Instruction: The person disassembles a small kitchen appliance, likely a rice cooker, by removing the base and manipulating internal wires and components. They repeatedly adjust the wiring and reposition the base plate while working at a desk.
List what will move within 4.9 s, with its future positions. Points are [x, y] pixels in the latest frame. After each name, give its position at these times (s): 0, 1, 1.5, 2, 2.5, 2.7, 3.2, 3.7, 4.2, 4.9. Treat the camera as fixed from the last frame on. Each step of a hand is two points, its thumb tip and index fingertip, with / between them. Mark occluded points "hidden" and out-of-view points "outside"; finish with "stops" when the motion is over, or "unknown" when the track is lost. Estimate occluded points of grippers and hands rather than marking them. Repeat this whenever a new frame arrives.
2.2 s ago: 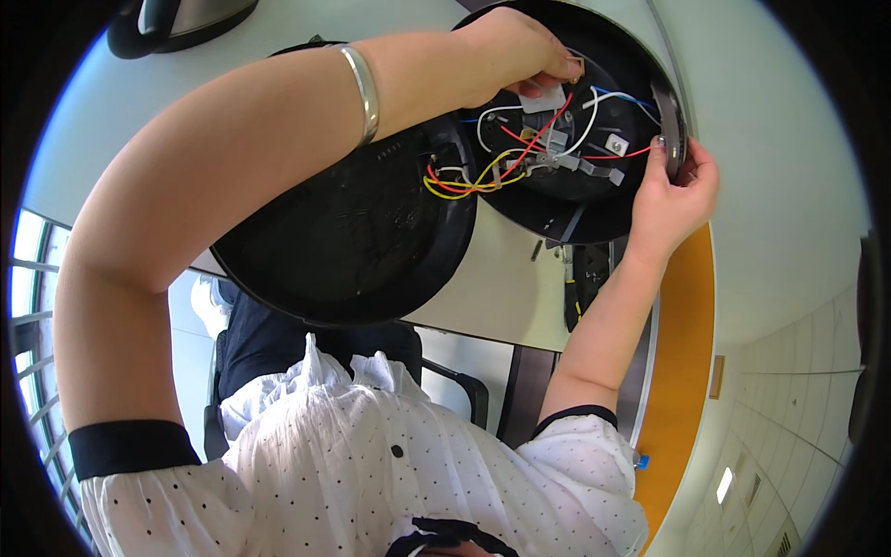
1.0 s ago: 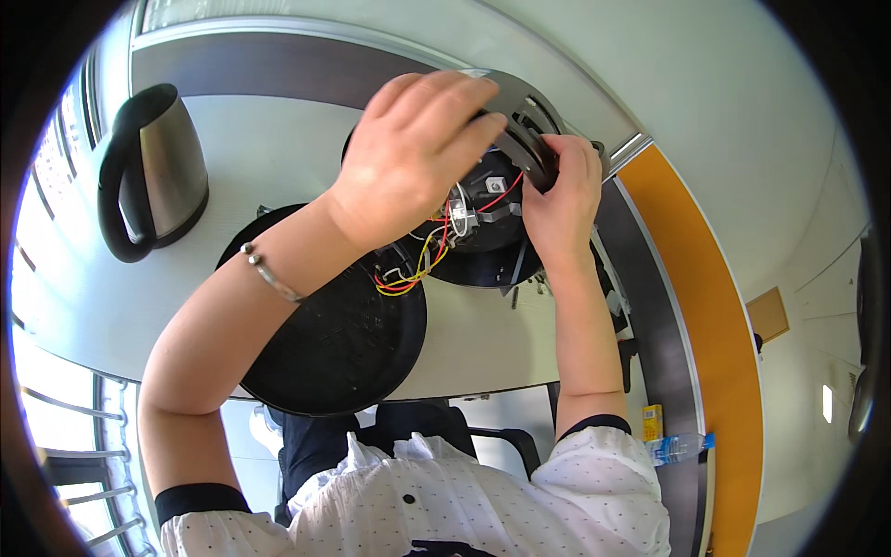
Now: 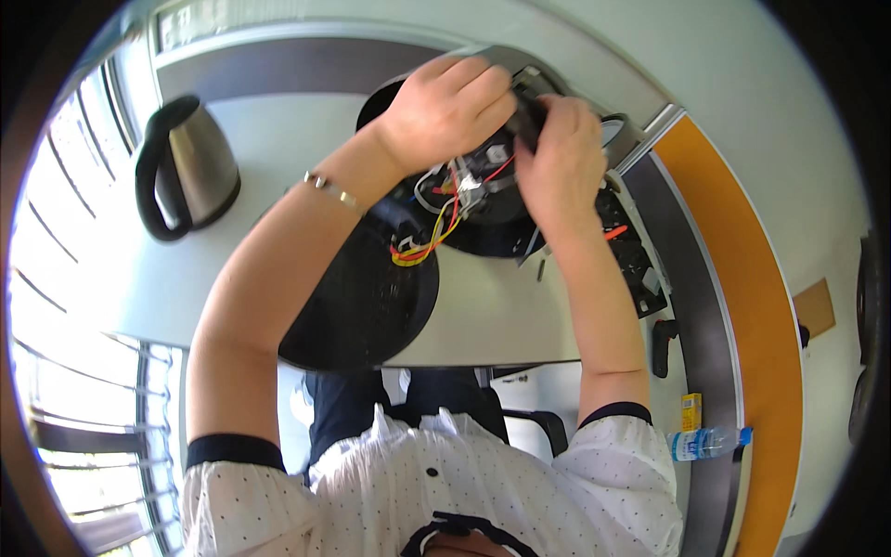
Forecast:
round black vented base plate: [345, 278] [345, 278] [345, 278] [345, 278] [345, 278] [345, 278] [354, 272] [334, 254] [334, 240] [336, 264]
left hand: [484, 114]/[499, 100] [431, 145]/[432, 123] [343, 374]/[326, 327] [324, 380]/[309, 364] [319, 390]/[301, 365] [313, 370]/[295, 342] [257, 271]/[246, 250] [236, 222]/[231, 199] [248, 181]/[239, 163] [235, 241]/[234, 223]
right hand: [525, 136]/[543, 100] [538, 107]/[561, 91] [541, 110]/[565, 91] [549, 114]/[571, 97] [550, 117]/[569, 98] [548, 120]/[566, 99] [547, 123]/[565, 101] [552, 133]/[571, 112] [555, 141]/[576, 122] [555, 142]/[573, 123]

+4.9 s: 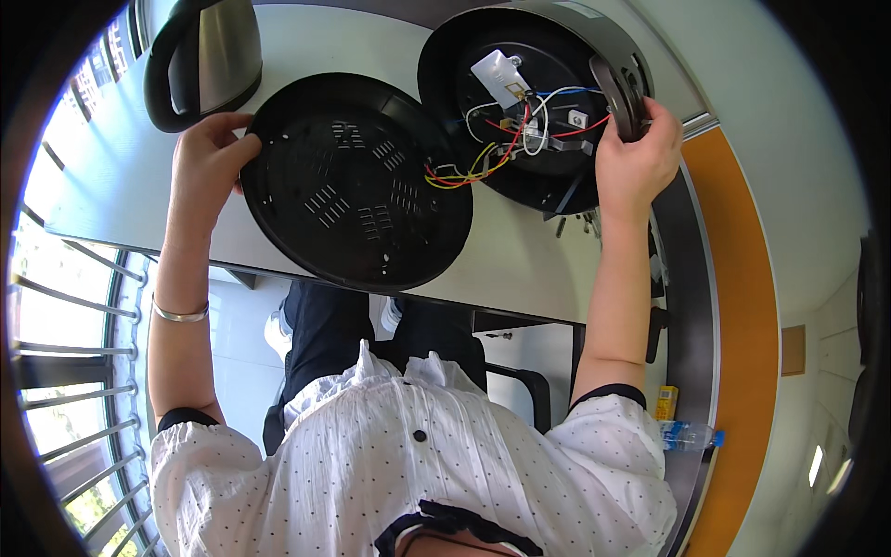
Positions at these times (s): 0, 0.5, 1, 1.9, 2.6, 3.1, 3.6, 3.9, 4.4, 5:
dark rice cooker body with exposed wiring: [532, 97] [559, 95] [585, 98] [630, 126] [606, 122] [628, 126] [630, 125] [609, 123] [571, 112] [562, 123]
round black vented base plate: [356, 181] [345, 175] [328, 164] [365, 193] stops
left hand: [252, 138]/[252, 119] [241, 141]/[244, 120] [235, 135]/[230, 121] [611, 154]/[638, 167] [625, 161]/[649, 174] [627, 164]/[648, 175] [625, 167]/[647, 177] [624, 170]/[652, 181] [632, 204]/[663, 207] [464, 236]/[469, 228]
right hand: [618, 113]/[642, 102] [604, 138]/[639, 121] [599, 157]/[637, 148] [583, 185]/[634, 182] [589, 172]/[634, 170] [590, 175]/[647, 174] [591, 179]/[647, 174] [592, 175]/[644, 167] [616, 177]/[649, 177] [629, 179]/[656, 185]

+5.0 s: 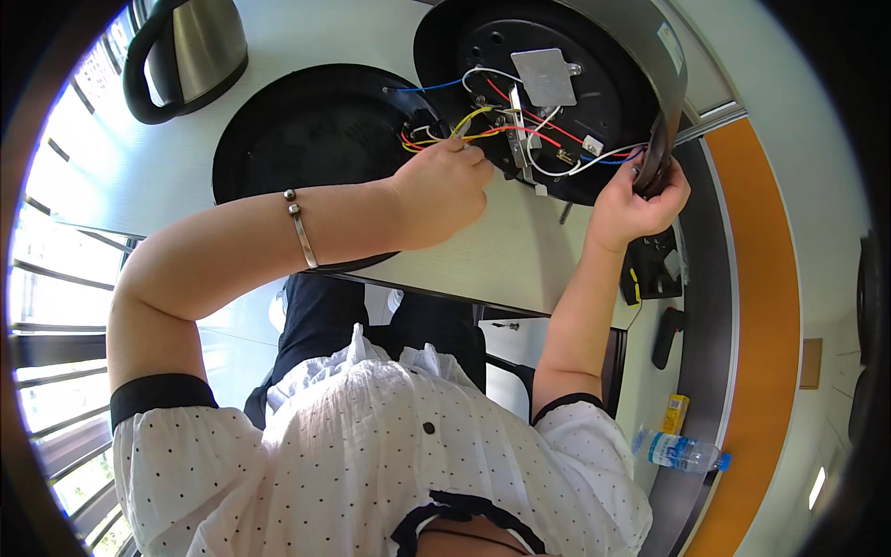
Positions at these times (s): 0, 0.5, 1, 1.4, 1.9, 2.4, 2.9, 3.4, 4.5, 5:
dark rice cooker body with exposed wiring: [554, 86] [550, 93] [553, 83] [552, 83] [556, 87] [572, 89] [566, 94] [565, 97] [555, 94] [549, 88]
left hand: [445, 211]/[451, 203] [435, 288]/[437, 282] [516, 216]/[523, 198] [525, 198]/[531, 193] [590, 150]/[587, 147] [598, 154]/[602, 153] [599, 163]/[602, 150] [612, 153]/[613, 141] [607, 150]/[610, 132] [605, 145]/[604, 133]
right hand: [636, 150]/[667, 157] [637, 150]/[666, 159] [632, 147]/[664, 154] [637, 147]/[666, 152] [640, 149]/[669, 153] [637, 155]/[683, 158] [632, 159]/[680, 158] [626, 150]/[670, 150] [615, 141]/[656, 143] [612, 142]/[653, 141]

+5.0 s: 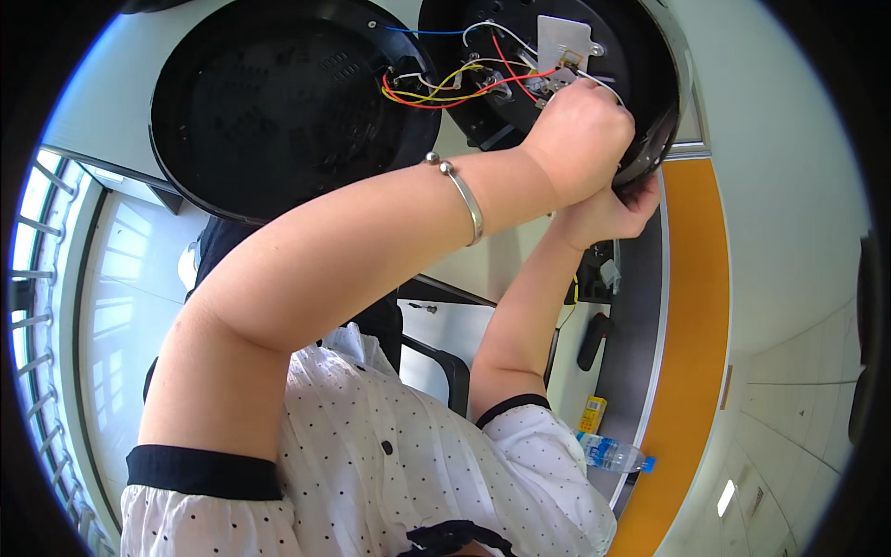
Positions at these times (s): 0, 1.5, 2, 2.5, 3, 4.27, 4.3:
dark rice cooker body with exposed wiring: [554, 77] [561, 77] [559, 73] [560, 71] [557, 69] [619, 77] [619, 78]
left hand: [597, 146]/[600, 135] [600, 135]/[609, 135] [597, 141]/[604, 137] [591, 150]/[598, 145] [597, 152]/[613, 145] [586, 157]/[579, 138] [586, 153]/[578, 135]
right hand: [601, 146]/[642, 157] [607, 153]/[633, 159] [606, 152]/[627, 167] [606, 152]/[625, 168] [598, 150]/[622, 164] [554, 156]/[619, 161] [553, 156]/[619, 161]

